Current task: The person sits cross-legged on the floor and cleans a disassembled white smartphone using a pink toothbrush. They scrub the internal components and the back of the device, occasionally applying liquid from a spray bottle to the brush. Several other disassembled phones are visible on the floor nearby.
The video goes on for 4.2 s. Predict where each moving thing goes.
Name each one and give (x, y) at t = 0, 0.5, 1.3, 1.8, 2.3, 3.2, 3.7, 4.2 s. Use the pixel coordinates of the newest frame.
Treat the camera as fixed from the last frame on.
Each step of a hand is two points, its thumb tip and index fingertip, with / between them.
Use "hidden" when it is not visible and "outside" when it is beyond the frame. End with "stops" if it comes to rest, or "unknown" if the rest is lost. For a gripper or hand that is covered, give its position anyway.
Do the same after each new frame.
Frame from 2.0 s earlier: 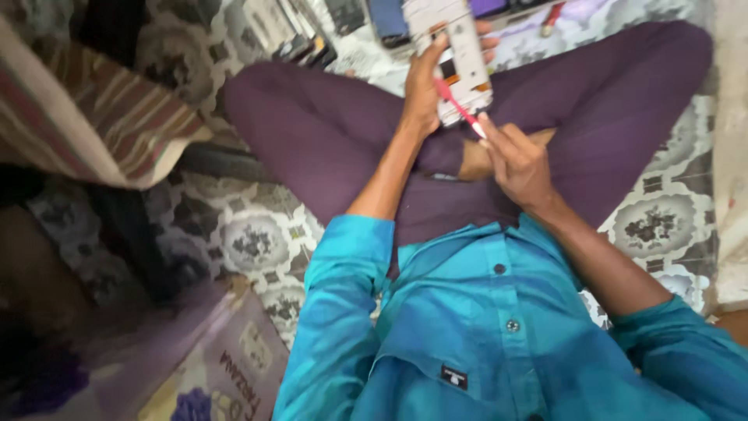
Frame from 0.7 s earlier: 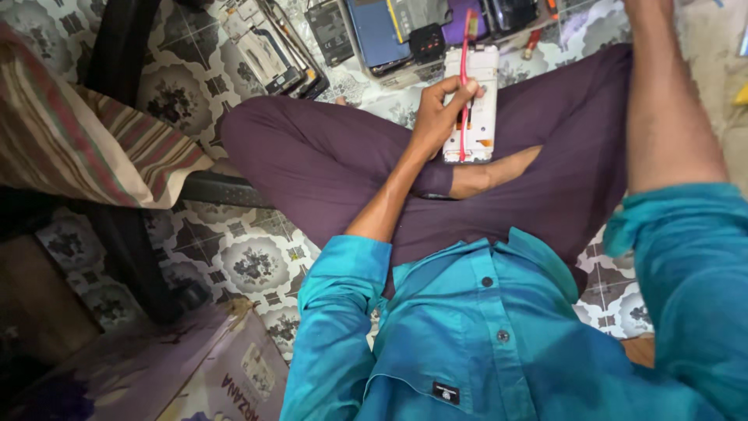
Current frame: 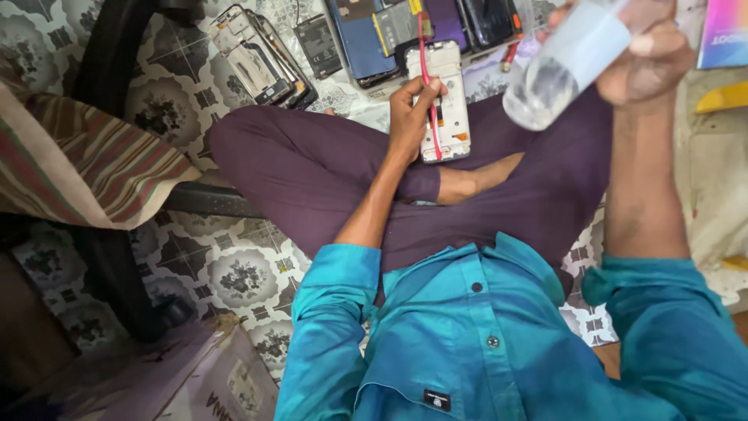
disassembled white smartphone: (441, 101) (449, 109) (455, 121) (453, 123) (458, 123) stops
pink toothbrush: (427, 85) (439, 90) (449, 100) (448, 98) (452, 97) (453, 97) (456, 102) (457, 102)
clear spray bottle: (575, 56) (533, 89) (516, 101) (510, 90) (521, 95) (528, 100) (541, 100) (540, 103)
left hand: (437, 82)/(444, 95) (447, 87)/(453, 102) (453, 92)/(456, 117) (452, 89)/(453, 116) (457, 90)/(456, 118) (458, 91)/(457, 119) stops
right hand: (638, 45)/(596, 4) (553, 82)/(550, 17) (492, 91)/(500, 28) (472, 95)/(456, 33) (479, 95)/(462, 40) (480, 101)/(460, 42) (493, 104)/(473, 50) (490, 104)/(470, 48)

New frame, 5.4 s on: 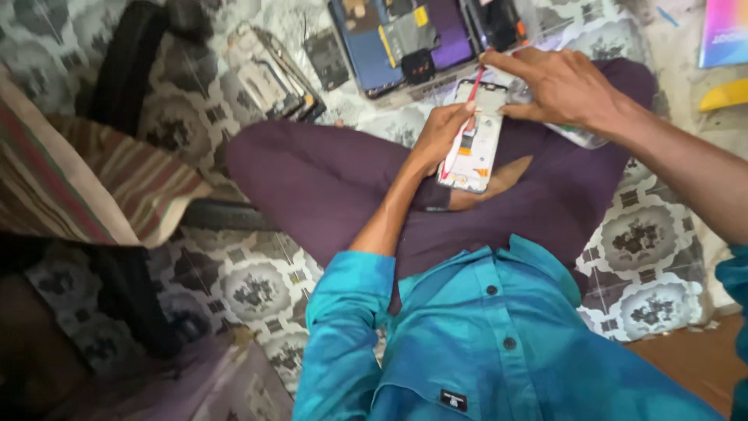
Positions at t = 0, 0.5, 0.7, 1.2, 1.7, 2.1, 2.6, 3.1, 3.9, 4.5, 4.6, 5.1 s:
disassembled white smartphone: (475, 136) (470, 129) (472, 127) (475, 116) (471, 103) (471, 107) (451, 90) (434, 101) (420, 96) stops
pink toothbrush: (470, 110) (461, 107) (462, 106) (464, 98) (463, 92) (506, 94) (504, 144) (495, 145) (498, 155) (498, 162) (506, 153) (490, 171)
left hand: (471, 106)/(468, 133) (465, 101)/(462, 128) (466, 101)/(465, 127) (470, 94)/(471, 119) (468, 90)/(479, 100) (469, 101)/(474, 91) (446, 87)/(434, 58) (423, 89)/(452, 66) (405, 87)/(433, 64) (406, 88)/(436, 64) (407, 88)/(436, 65) (402, 89)/(425, 63)

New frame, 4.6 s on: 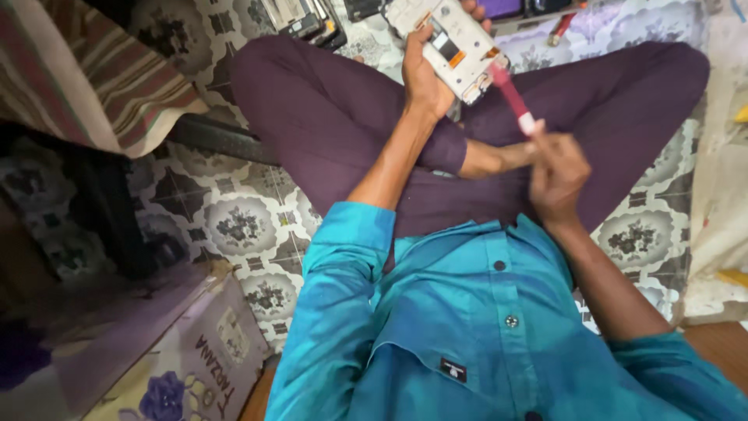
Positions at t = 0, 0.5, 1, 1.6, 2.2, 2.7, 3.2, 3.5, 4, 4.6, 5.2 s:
disassembled white smartphone: (445, 41) (448, 38) (448, 39) (458, 41) (466, 48) (486, 65) (484, 59) (485, 62) (484, 63) stops
pink toothbrush: (525, 119) (505, 135) (518, 120) (497, 130) (490, 121) (509, 67) (481, 74) (487, 75) (507, 59) (500, 80) (527, 71)
left hand: (430, 27)/(468, 5) (424, 27)/(455, 0) (428, 29)/(467, 5) (429, 14)/(473, 6) (415, 18)/(481, 5) (447, 31)/(513, 47) (438, 33)/(507, 35) (441, 38)/(511, 39) (443, 37)/(512, 40) (435, 40)/(504, 33) (442, 47)/(499, 39)
right hand: (539, 150)/(535, 126) (520, 157)/(515, 140) (536, 146)/(527, 141) (513, 154)/(509, 132) (505, 149)/(501, 125) (518, 104)/(514, 93) (490, 117)/(488, 98) (504, 105)/(498, 96) (517, 91)/(517, 74) (516, 111)/(509, 92) (537, 102)/(530, 93)

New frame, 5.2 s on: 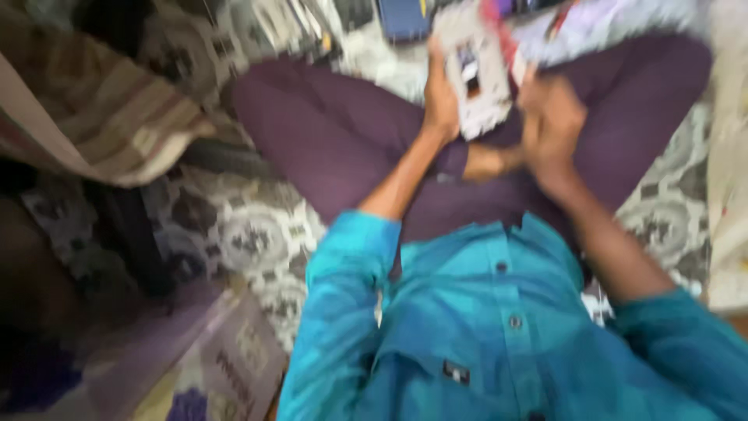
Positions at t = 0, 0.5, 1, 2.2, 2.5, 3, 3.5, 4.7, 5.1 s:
disassembled white smartphone: (473, 68) (459, 56) (456, 52) (446, 54) (446, 52) (447, 52) (442, 52) (448, 59) (464, 66)
pink toothbrush: (518, 68) (518, 107) (520, 114) (513, 103) (490, 125) (485, 134) (473, 118) (463, 102) (478, 69)
left hand: (432, 51)/(489, 39) (413, 32)/(480, 17) (407, 26)/(474, 13) (394, 31)/(464, 22) (393, 29)/(460, 12) (396, 27)/(460, 16) (397, 23)/(450, 15) (403, 34)/(455, 20) (427, 39)/(484, 34)
right hand: (531, 99)/(522, 90) (525, 131)/(526, 106) (530, 137)/(529, 113) (526, 132)/(523, 107) (507, 152)/(498, 146) (501, 155)/(496, 135) (486, 146)/(484, 122) (476, 126)/(475, 103) (490, 99)/(488, 72)

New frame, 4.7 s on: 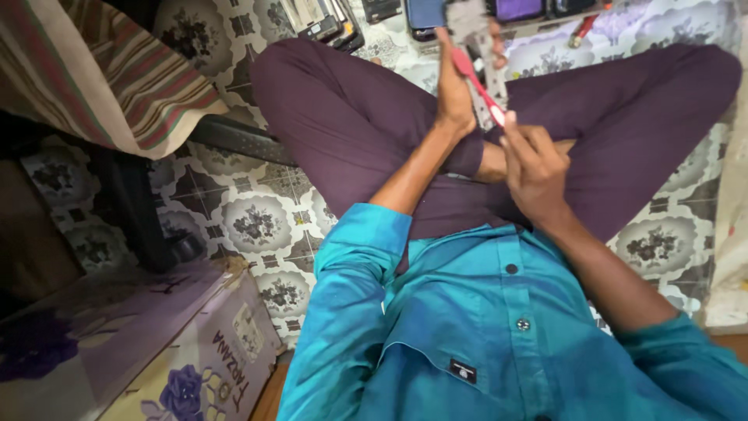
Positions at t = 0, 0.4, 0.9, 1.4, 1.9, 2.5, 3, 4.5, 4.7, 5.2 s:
disassembled white smartphone: (479, 63) (494, 72) (496, 71) (496, 68) (501, 70) (501, 68) (500, 72) (460, 48) (455, 51) (454, 55)
pink toothbrush: (493, 109) (511, 76) (507, 78) (495, 86) (515, 78) (511, 84) (549, 71) (538, 133) (537, 131) (534, 138)
left hand: (435, 34)/(490, 24) (459, 41)/(517, 41) (454, 39)/(515, 33) (451, 39)/(514, 23) (459, 40)/(520, 24) (455, 36)/(519, 24) (460, 30)/(525, 15) (404, 20)/(470, 13) (400, 29)/(462, 6) (397, 36)/(456, 14)
right hand: (503, 134)/(505, 110) (519, 108)/(521, 81) (512, 113)/(514, 92) (503, 120)/(506, 97) (527, 106)/(523, 106) (525, 116)/(523, 106) (566, 100)/(558, 90) (549, 169)/(538, 155) (544, 168)/(535, 166) (543, 164)/(543, 142)

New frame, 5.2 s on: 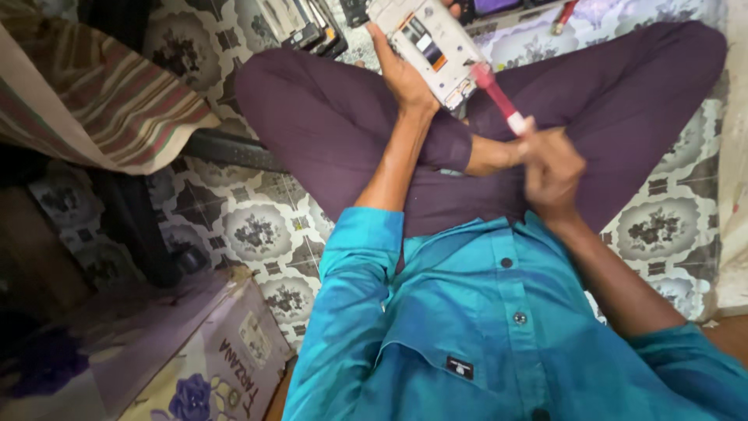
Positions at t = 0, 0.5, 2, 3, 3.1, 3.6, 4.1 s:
disassembled white smartphone: (428, 43) (432, 45) (438, 41) (464, 53) (463, 54) (471, 60) (472, 60)
pink toothbrush: (514, 120) (488, 140) (492, 141) (475, 59) (473, 68) (503, 48) (521, 45)
left hand: (369, 29)/(426, 2) (371, 29)/(432, 3) (395, 20)/outside (416, 27)/(473, 8) (415, 29)/(474, 8) (431, 30)/(479, 7) (426, 20)/(487, 4)
right hand: (526, 146)/(523, 124) (518, 155)/(510, 140) (505, 158)/(500, 139) (491, 90)/(489, 64) (489, 97)/(487, 72) (512, 85)/(510, 71) (520, 78)/(526, 45)

